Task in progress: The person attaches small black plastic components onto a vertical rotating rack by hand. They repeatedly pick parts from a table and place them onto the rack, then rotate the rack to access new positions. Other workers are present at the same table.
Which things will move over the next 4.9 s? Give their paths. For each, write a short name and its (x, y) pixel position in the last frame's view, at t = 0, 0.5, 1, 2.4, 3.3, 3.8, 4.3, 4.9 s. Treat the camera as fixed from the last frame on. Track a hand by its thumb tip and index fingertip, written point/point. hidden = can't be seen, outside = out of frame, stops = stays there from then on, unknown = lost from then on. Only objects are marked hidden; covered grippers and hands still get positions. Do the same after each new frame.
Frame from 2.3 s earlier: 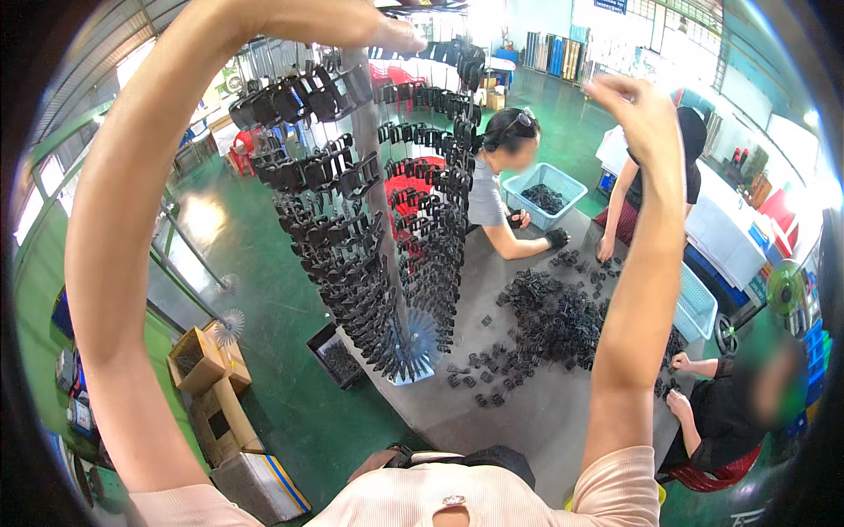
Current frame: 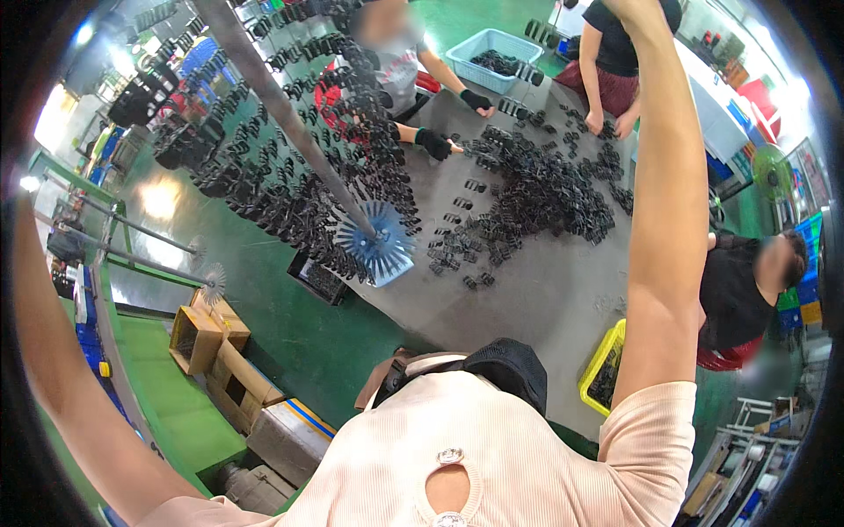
metal rack pole with spoked discs: hidden hidden (242, 120) (227, 83) (280, 83) (267, 95) (227, 100) (265, 102)
string of black buckles: hidden hidden hidden (354, 41) (422, 63) hidden hidden hidden
string of black buckles: hidden hidden hidden hidden hidden hidden (373, 67) (458, 109)
right hand: outside (403, 429)/(415, 445) (426, 101)/(415, 65) unknown

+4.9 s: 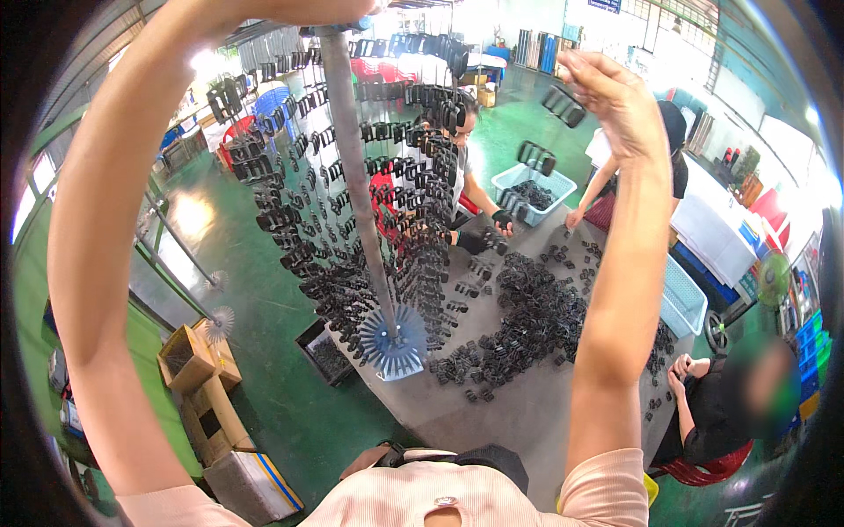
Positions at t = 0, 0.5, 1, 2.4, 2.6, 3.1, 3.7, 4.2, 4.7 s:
metal rack pole with spoked discs: (361, 198) (372, 187) (343, 192) (352, 199) (369, 196) (356, 207) (355, 202) (345, 212) (341, 216)
string of black buckles: hidden hidden hidden hidden (460, 198) (549, 236) hidden hidden hidden
left hand: outside (419, 13)/outside outside outside outside outside outside outside outside
right hand: (576, 66)/(564, 60) (484, 33)/(496, 25) (550, 52)/(541, 49) (479, 30)/(497, 25) (472, 21)/(487, 14) (600, 100)/(606, 96) (529, 34)/(527, 26) (483, 30)/(498, 20) (563, 65)/(561, 57)

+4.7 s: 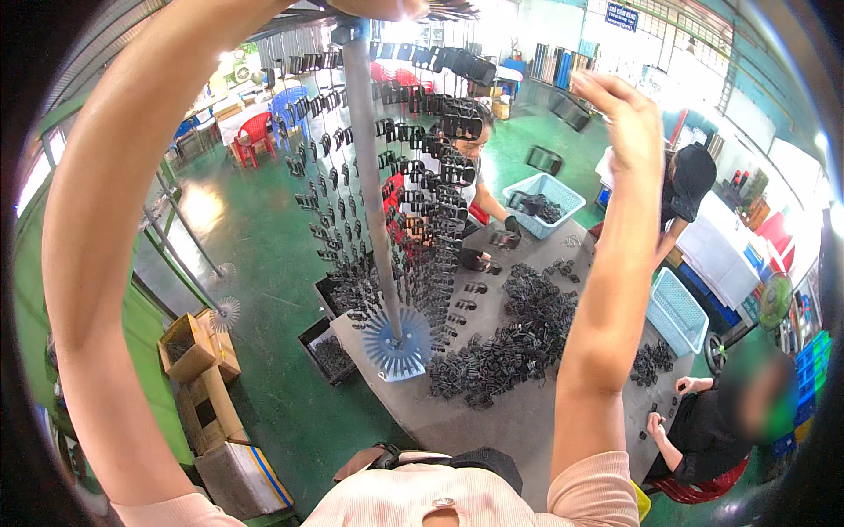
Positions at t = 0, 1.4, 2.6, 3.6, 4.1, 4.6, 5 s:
metal rack pole with spoked discs: (372, 198) (388, 200) (386, 205) (384, 204) (378, 206) (380, 205) (405, 206)
string of black buckles: hidden hidden hidden hidden hidden (459, 213) (493, 219)
left hand: (416, 3)/(460, 0) (435, 15)/(465, 20) (415, 20)/(472, 1) (416, 26)/(466, 1) (402, 14)/(447, 2) (417, 19)/(455, 18) (453, 22)/(507, 26)
right hand: (576, 85)/(576, 77) (498, 45)/(510, 40) (608, 121)/(612, 122) (546, 70)/(560, 64) (582, 94)/(588, 94) (466, 47)/(479, 45) (545, 63)/(533, 61)

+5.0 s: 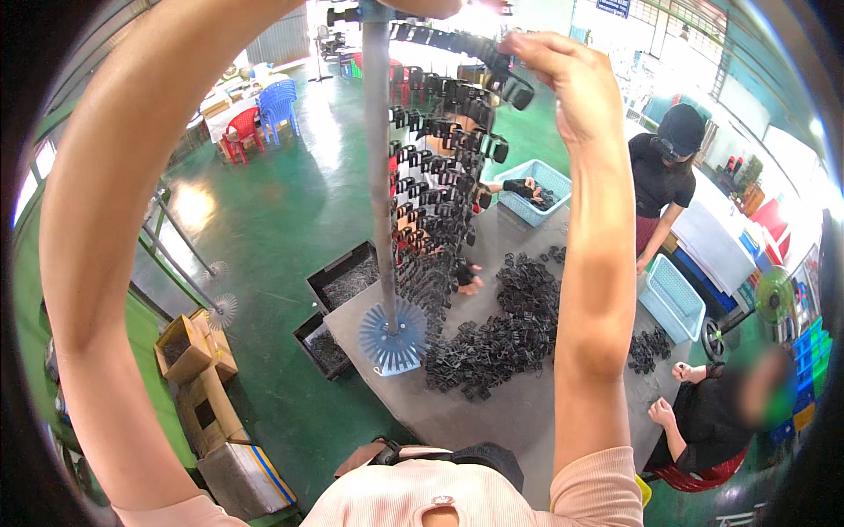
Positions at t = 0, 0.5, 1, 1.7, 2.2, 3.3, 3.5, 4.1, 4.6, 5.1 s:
metal rack pole with spoked discs: (380, 191) (363, 185) (354, 190) (369, 180) (381, 176) (364, 183) (332, 194) (358, 186) (364, 190) (347, 192)
string of black buckles: hidden hidden hidden hidden hidden (462, 203) (490, 219) hidden hidden hidden
left hand: outside/(486, 2) (389, 8)/outside outside (450, 7)/outside (428, 0)/outside (396, 1)/(444, 0) outside (394, 3)/(415, 4) (418, 16)/outside (381, 0)/outside
right hand: (527, 42)/(514, 41) (568, 81)/(577, 79) (524, 43)/(519, 39) (476, 14)/(484, 16) (566, 54)/(577, 46) (481, 24)/(484, 19) (555, 63)/(564, 61) (472, 18)/(474, 17) (488, 32)/(503, 27) (589, 98)/(599, 95)

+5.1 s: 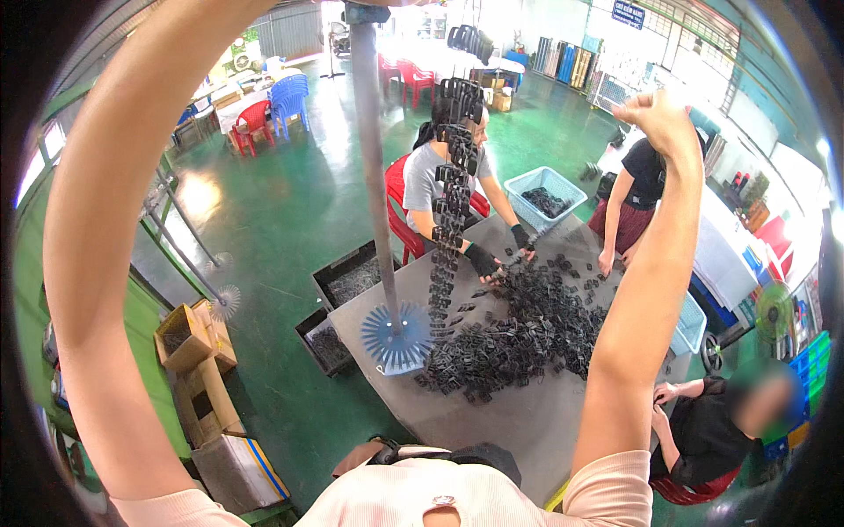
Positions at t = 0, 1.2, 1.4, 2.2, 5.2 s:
metal rack pole with spoked discs: (376, 187) (374, 185) (370, 186) (375, 185) (279, 238)
left hand: outside (435, 14)/outside (435, 5)/outside (438, 5)/outside (197, 49)/(221, 35)
right hand: (612, 111)/(621, 109) (587, 82)/(598, 73) (483, 26)/(487, 25) (495, 17)/(497, 18) (188, 124)/(200, 127)

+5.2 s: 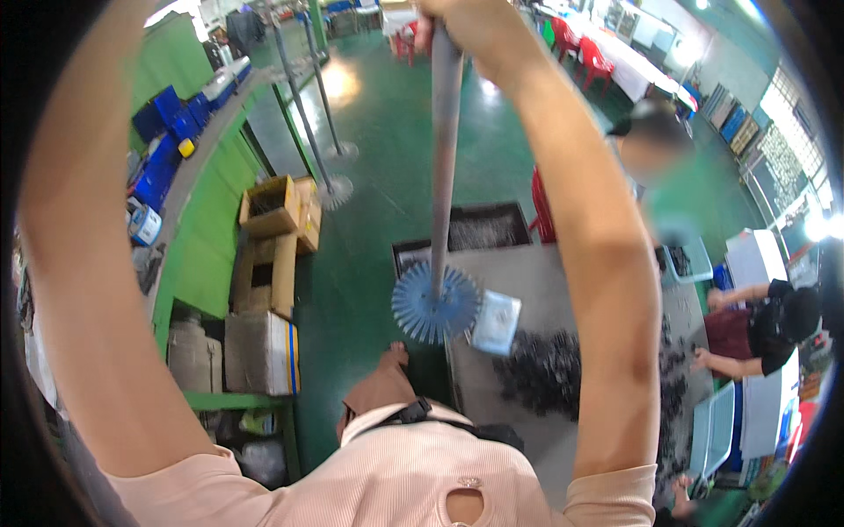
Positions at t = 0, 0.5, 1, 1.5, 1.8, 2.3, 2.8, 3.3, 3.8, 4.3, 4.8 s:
metal rack pole with spoked discs: (443, 165) (348, 136) (321, 154) (320, 184) (298, 168) (258, 152) stops
pile of black plastic buckles: (547, 372) (547, 372) (547, 372) (547, 372) (547, 372) (547, 372) (547, 372) (655, 374) (672, 378) (699, 383) (699, 378)
left hand: outside (318, 62)/(346, 36) (233, 105)/(239, 67) (208, 153)/(215, 122) (212, 164)/(221, 140) (421, 236)/(441, 236) (536, 333)/(531, 329) (548, 342)/(538, 336) (569, 377)/(548, 372) (605, 399)/(577, 394) (620, 405)/(606, 408)
right hand: outside/(422, 3) (312, 112)/(324, 107) (288, 140)/(297, 127) (284, 162)/(298, 150) (285, 163)/(295, 152) (472, 335)/(478, 334) (485, 388)/(479, 391) (516, 379)/(499, 379) (557, 420)/(544, 419) (608, 433)/(600, 434) (630, 428)/(628, 438)

